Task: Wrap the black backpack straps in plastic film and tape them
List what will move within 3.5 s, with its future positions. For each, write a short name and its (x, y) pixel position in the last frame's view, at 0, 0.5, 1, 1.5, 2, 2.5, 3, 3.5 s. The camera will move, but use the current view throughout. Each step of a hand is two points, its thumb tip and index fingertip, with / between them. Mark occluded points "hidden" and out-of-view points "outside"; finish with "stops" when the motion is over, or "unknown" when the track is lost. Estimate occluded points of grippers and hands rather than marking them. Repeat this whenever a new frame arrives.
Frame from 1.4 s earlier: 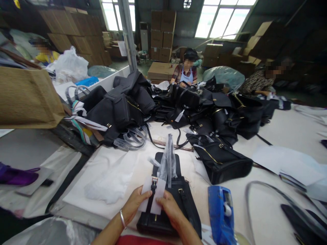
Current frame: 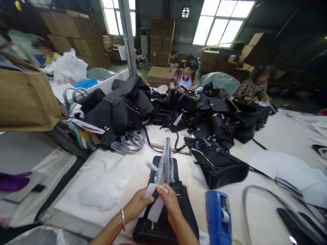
left hand: (156, 198)/(161, 189) (153, 193)/(157, 189) (152, 193)/(153, 186) (154, 195)/(155, 189) (154, 193)/(158, 189) (157, 195)/(161, 193) (160, 197)/(165, 196) (162, 197)/(163, 196)
right hand: (158, 188)/(159, 191) (157, 189)/(156, 189) (157, 189)/(155, 188) (157, 188)/(157, 189) (161, 192)/(156, 188) (160, 193)/(158, 192) (162, 193)/(165, 196) (165, 195)/(164, 196)

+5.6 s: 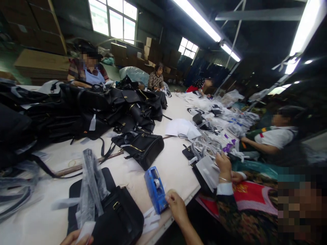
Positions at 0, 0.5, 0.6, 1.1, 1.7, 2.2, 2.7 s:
black backpack: hidden hidden hidden (89, 229) (90, 219) (95, 207) (94, 213)
white wrapping film sheet: hidden hidden hidden (78, 242) outside (78, 233) (74, 244)
right hand: (167, 196)/(169, 202) (170, 207)/(171, 213) (170, 210)/(171, 216) (103, 228)/(99, 235) (88, 224)/(90, 213) (86, 218)/(85, 214) (71, 227)/(75, 217)

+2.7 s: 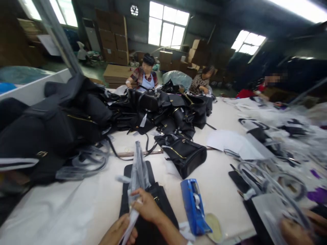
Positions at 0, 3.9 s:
black backpack: (145, 203) (137, 221)
white wrapping film sheet: (131, 221) (125, 227)
left hand: (132, 217)/(137, 220) (130, 227)/(129, 230)
right hand: (130, 206)/(131, 198) (155, 237)/(152, 238)

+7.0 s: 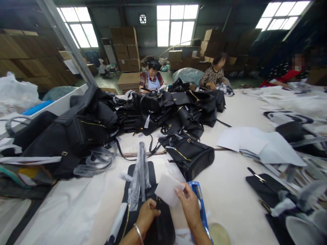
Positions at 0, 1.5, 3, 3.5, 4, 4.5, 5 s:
black backpack: (145, 208) (151, 201) (149, 201) (149, 200) (147, 195) (147, 201) (145, 203)
white wrapping film sheet: (169, 190) (162, 209) (161, 205) (162, 209) (161, 204) (164, 207) (167, 211)
left hand: (161, 211)/(158, 210) (164, 193)/(167, 189) (163, 193)/(166, 191) (165, 193)/(171, 194) (164, 191)/(168, 192) unknown
right hand: (179, 188)/(179, 187) (169, 197)/(167, 187) (167, 197)/(163, 189) (169, 201)/(164, 192) (163, 200)/(163, 190) (167, 198)/(168, 196) (171, 196)/(169, 198)

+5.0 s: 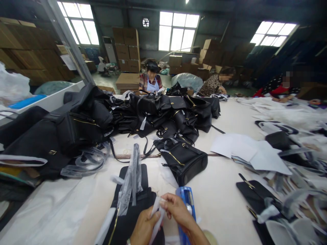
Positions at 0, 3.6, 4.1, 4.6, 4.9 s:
black backpack: (134, 209) (141, 174) (137, 207) (135, 215) (135, 222)
white wrapping film sheet: (156, 218) (169, 203) (162, 220) (162, 223) (162, 224)
right hand: (161, 201)/(160, 204) (168, 208)/(167, 202) (171, 206)/(169, 201) stops

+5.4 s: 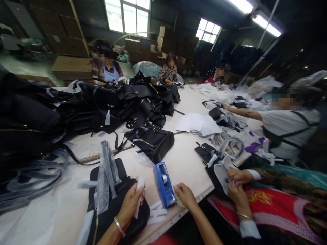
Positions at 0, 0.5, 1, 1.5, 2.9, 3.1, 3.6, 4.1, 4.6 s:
black backpack: (115, 203) (113, 204) (113, 205) (112, 204) (113, 190) (114, 195) (110, 204) (108, 207) (108, 208)
white wrapping film sheet: (139, 195) (136, 196) (138, 197) (137, 198) (137, 193) (139, 196) (137, 200) (135, 195) (132, 197)
left hand: (144, 187)/(145, 190) (142, 187)/(143, 190) (143, 188)/(145, 191) (142, 187)/(144, 190) (141, 185)/(144, 187) (146, 186)/(147, 190) (136, 191)/(143, 195) (135, 195)/(141, 194) (138, 194)/(139, 194)
right hand: (176, 184)/(176, 189) (174, 194)/(175, 199) (175, 206)/(177, 211) (174, 214)/(174, 219) (146, 176)/(144, 176) (141, 181)/(141, 182) (143, 179)/(143, 177) (138, 198)/(139, 190) (137, 207)/(136, 191)

